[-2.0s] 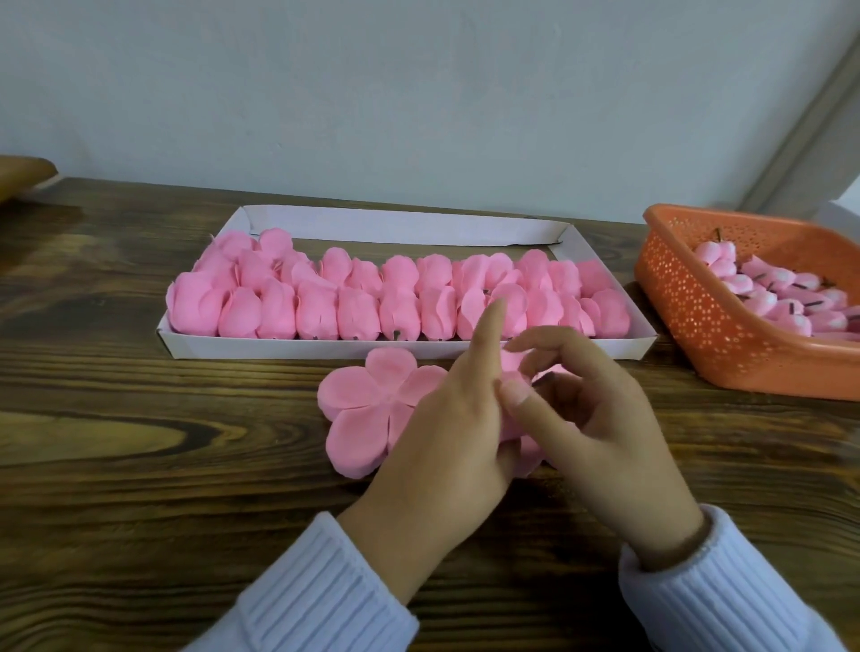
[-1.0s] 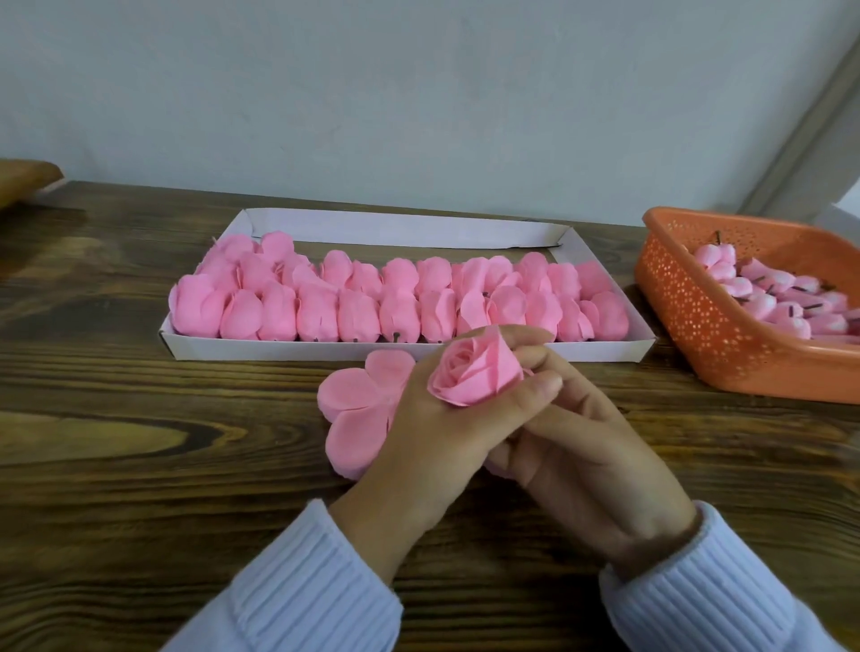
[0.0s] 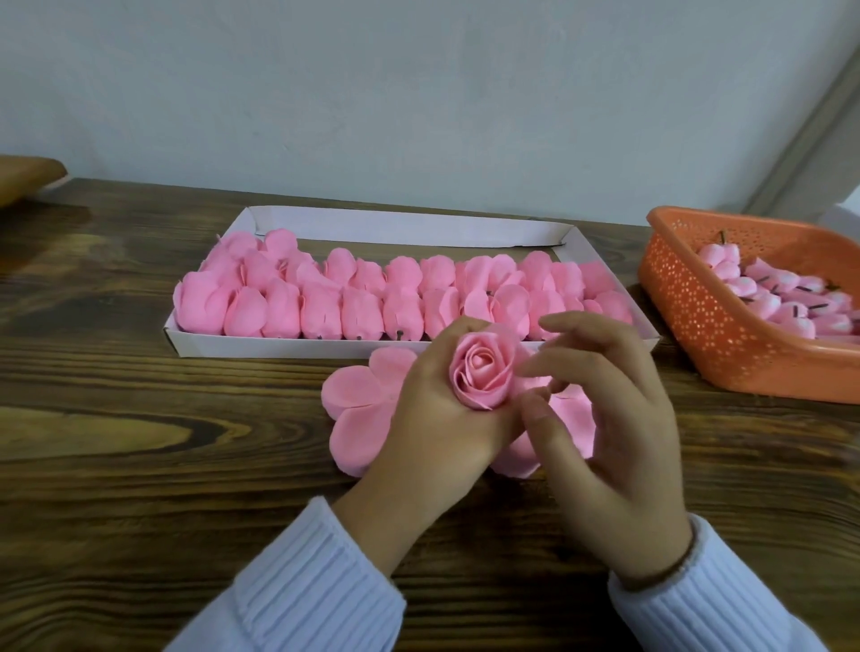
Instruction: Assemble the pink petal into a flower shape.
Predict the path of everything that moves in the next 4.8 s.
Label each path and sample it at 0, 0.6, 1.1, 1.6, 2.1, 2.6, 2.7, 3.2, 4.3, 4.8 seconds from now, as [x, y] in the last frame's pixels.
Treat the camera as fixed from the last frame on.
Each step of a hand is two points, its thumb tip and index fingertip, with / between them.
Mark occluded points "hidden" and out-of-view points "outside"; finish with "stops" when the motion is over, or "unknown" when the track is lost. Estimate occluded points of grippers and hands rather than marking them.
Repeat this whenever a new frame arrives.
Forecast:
pink foam rose: [486, 367] [496, 363] [492, 368] [501, 383] [498, 380] [498, 383] [497, 382] [507, 399] [485, 380] [496, 392]
left hand: [547, 394]/[529, 355] [544, 398]/[522, 333] [557, 409]/[534, 350] [565, 423]/[569, 359] [573, 391]/[564, 344] [591, 413]/[558, 310] [577, 403]/[560, 330] [590, 426]/[576, 349] [569, 386]/[538, 364] [587, 415]/[562, 389]
right hand: [535, 386]/[517, 359] [532, 387]/[517, 373] [533, 393]/[515, 386] [535, 378]/[504, 340] [541, 355]/[499, 340] [509, 389]/[443, 357] [506, 392]/[440, 354] [523, 399]/[463, 363] [542, 378]/[514, 356] [519, 371]/[455, 366]

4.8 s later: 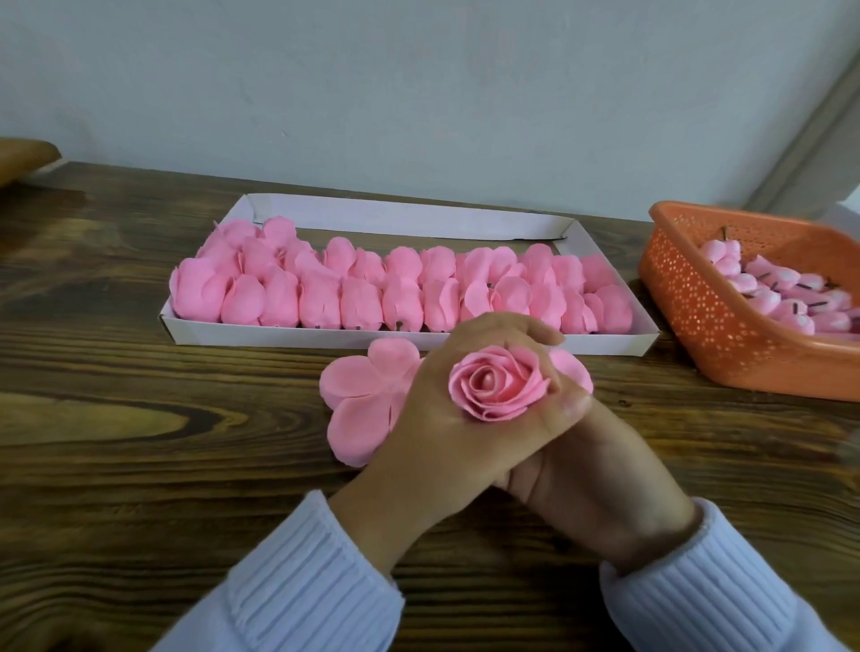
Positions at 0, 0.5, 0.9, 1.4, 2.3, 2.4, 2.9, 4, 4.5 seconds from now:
pink foam rose: [497, 382] [484, 362] [478, 357] [477, 351] [484, 365] [485, 369] [481, 373] [472, 378] [472, 376]
left hand: [588, 405]/[564, 379] [552, 372]/[536, 355] [532, 377]/[517, 343] [498, 351]/[506, 380] [550, 351]/[534, 360] [574, 370]/[537, 369] [562, 371]/[575, 363] [553, 361]/[565, 357] [546, 365]/[563, 360]
right hand: [522, 360]/[456, 355] [513, 362]/[480, 341] [530, 392]/[496, 367] [484, 410]/[465, 355] [495, 356]/[457, 377] [496, 362]/[454, 384] [503, 362]/[455, 355] [513, 388]/[452, 350] [514, 399]/[456, 353]

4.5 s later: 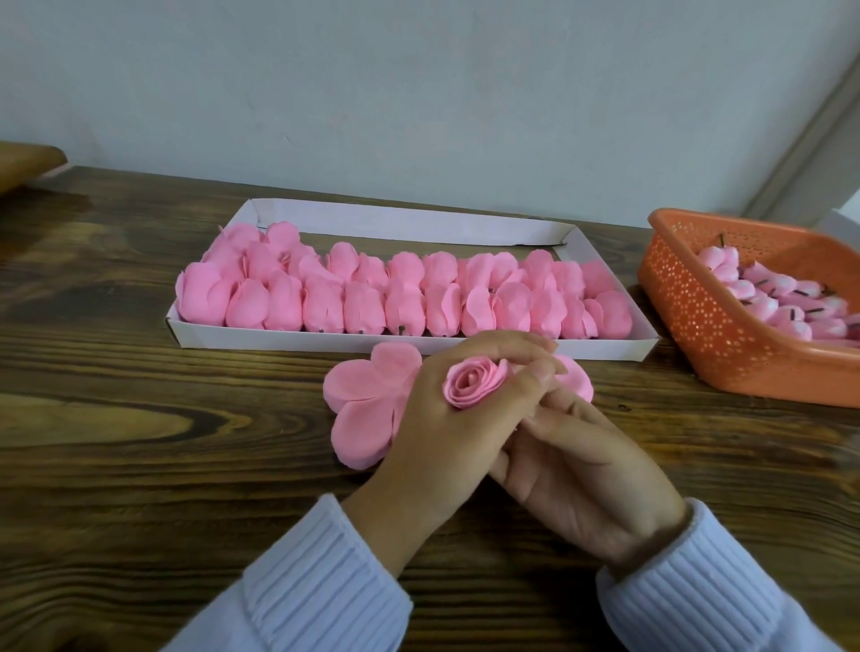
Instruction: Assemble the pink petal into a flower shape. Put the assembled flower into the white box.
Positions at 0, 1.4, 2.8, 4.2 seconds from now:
pink foam rose: [474, 380] [496, 347] [323, 203] hidden
left hand: [548, 370]/[564, 365] [535, 353]/[546, 337] [324, 217]/[331, 186] [414, 235]/[421, 219]
right hand: [516, 403]/[459, 358] [510, 388]/[507, 347] [460, 442]/[441, 395] [469, 439]/[448, 417]

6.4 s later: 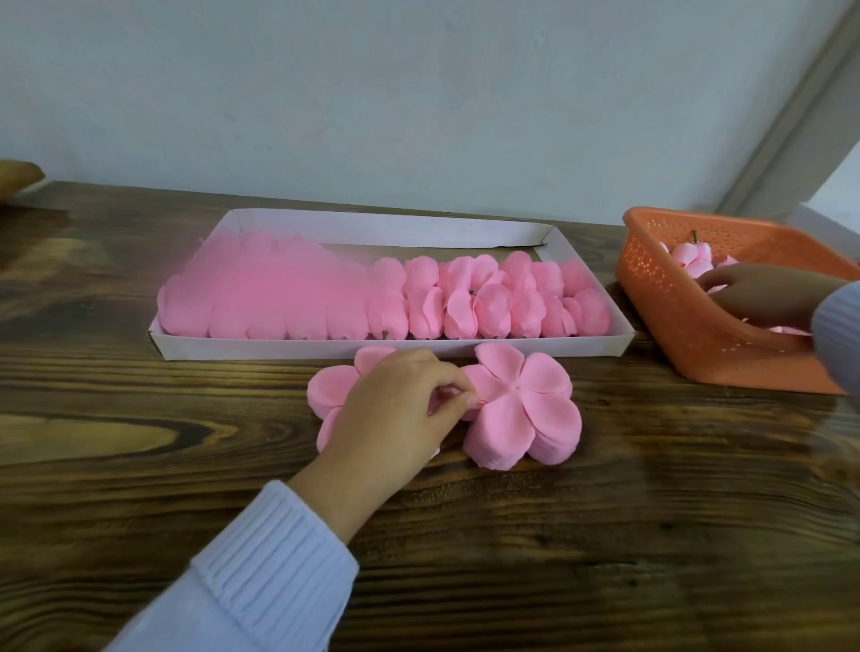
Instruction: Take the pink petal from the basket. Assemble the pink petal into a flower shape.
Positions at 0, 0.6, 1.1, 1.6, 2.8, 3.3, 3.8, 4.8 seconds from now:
pink rolled bud with stem: hidden [726, 237] [567, 318] [561, 330] [548, 365] [529, 362] [507, 352] [455, 355]
pink five-petal sheet: [516, 391] [517, 393] [498, 379] [485, 366] [465, 366] [482, 371] [495, 357] [458, 360]
left hand: [474, 392]/[478, 393] [453, 381]/[466, 388] [441, 357]/[456, 358] [495, 357]/[446, 332] [452, 356]/[466, 364] [496, 361]/[524, 344] [452, 309]/[435, 256] [502, 348]/[489, 307]
right hand: [688, 297]/[672, 296] [741, 230]/[711, 215] [560, 330]/[552, 327] [552, 352]/[532, 327] [502, 381]/[524, 334] [496, 376]/[507, 338] [513, 364]/[493, 336] [543, 355]/[524, 332]

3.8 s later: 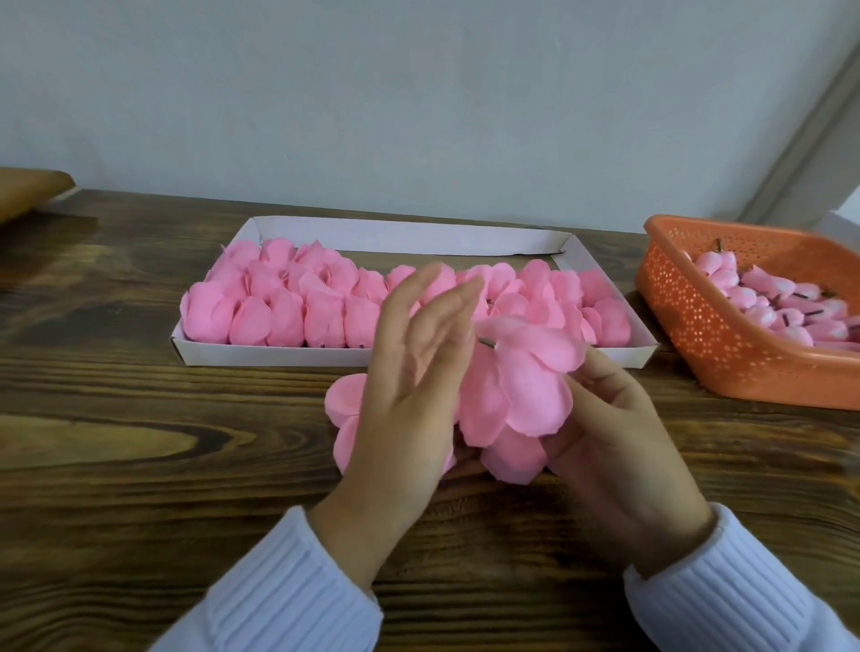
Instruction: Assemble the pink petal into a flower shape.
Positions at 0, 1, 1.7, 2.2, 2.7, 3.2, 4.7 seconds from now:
pink rolled bud with stem: [527, 366] [474, 369] [534, 428] [544, 411] [563, 413] [567, 415] [630, 382]
pink five-petal sheet: [515, 372] [475, 374] [534, 428] [544, 413] [563, 414] [563, 418] [625, 385]
left hand: [473, 323]/[455, 268] [521, 361]/[508, 321] [568, 420]/[562, 314] [595, 425]/[577, 346] [594, 459]/[600, 386] [572, 455]/[578, 298] [590, 439]/[539, 292]
right hand: [532, 378]/[512, 349] [562, 369]/[544, 345] [513, 404]/[507, 390] [564, 378]/[553, 383] [589, 368]/[587, 383] [576, 378]/[576, 377] [576, 365]/[595, 368]

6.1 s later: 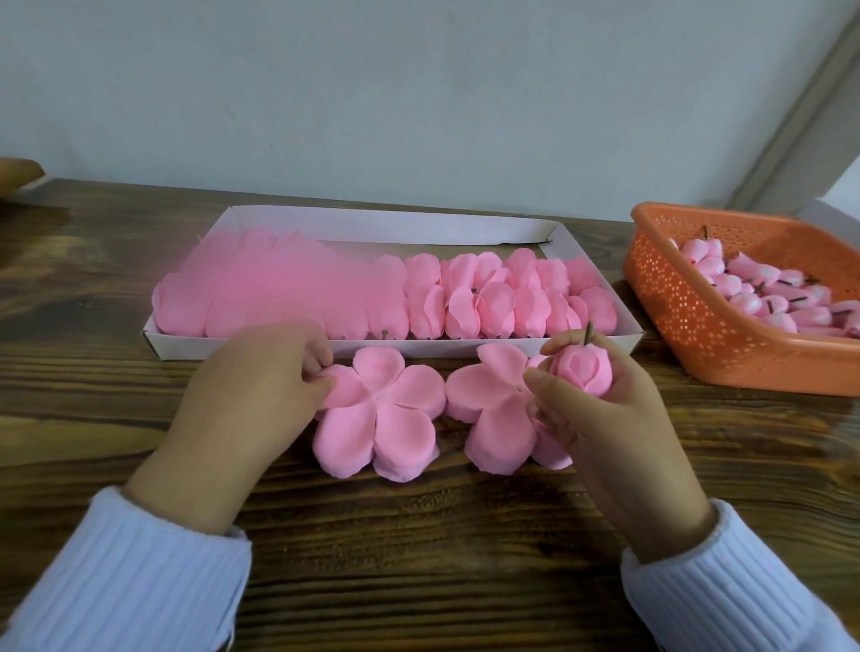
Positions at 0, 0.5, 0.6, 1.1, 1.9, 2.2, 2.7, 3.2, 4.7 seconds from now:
pink rolled bud with stem: [582, 370] [582, 370] [583, 369] [560, 367] [517, 380] [515, 381] [526, 370] [481, 402] [497, 436]
pink five-petal sheet: [582, 372] [582, 372] [583, 372] [560, 369] [519, 383] [516, 384] hidden hidden hidden
pink five-petal sheet: [376, 399] [376, 398] [376, 399] [377, 352] [452, 362] [448, 363] [519, 366] [490, 408] [497, 440]
left hand: [333, 377]/[337, 367] [343, 376]/[334, 378] [341, 379]/[338, 383] [345, 315]/[381, 323] [435, 314]/[447, 318] [435, 321]/[451, 320] [528, 342]/[528, 257] [542, 387]/[520, 295] [536, 440]/[546, 308]
right hand: [525, 377]/[536, 355] [525, 379]/[535, 357] [526, 379]/[539, 353] [527, 353]/[522, 347] [487, 396]/[498, 369] [485, 395]/[494, 365] [511, 388]/[497, 353] [471, 406]/[428, 370] [491, 408]/[476, 387]

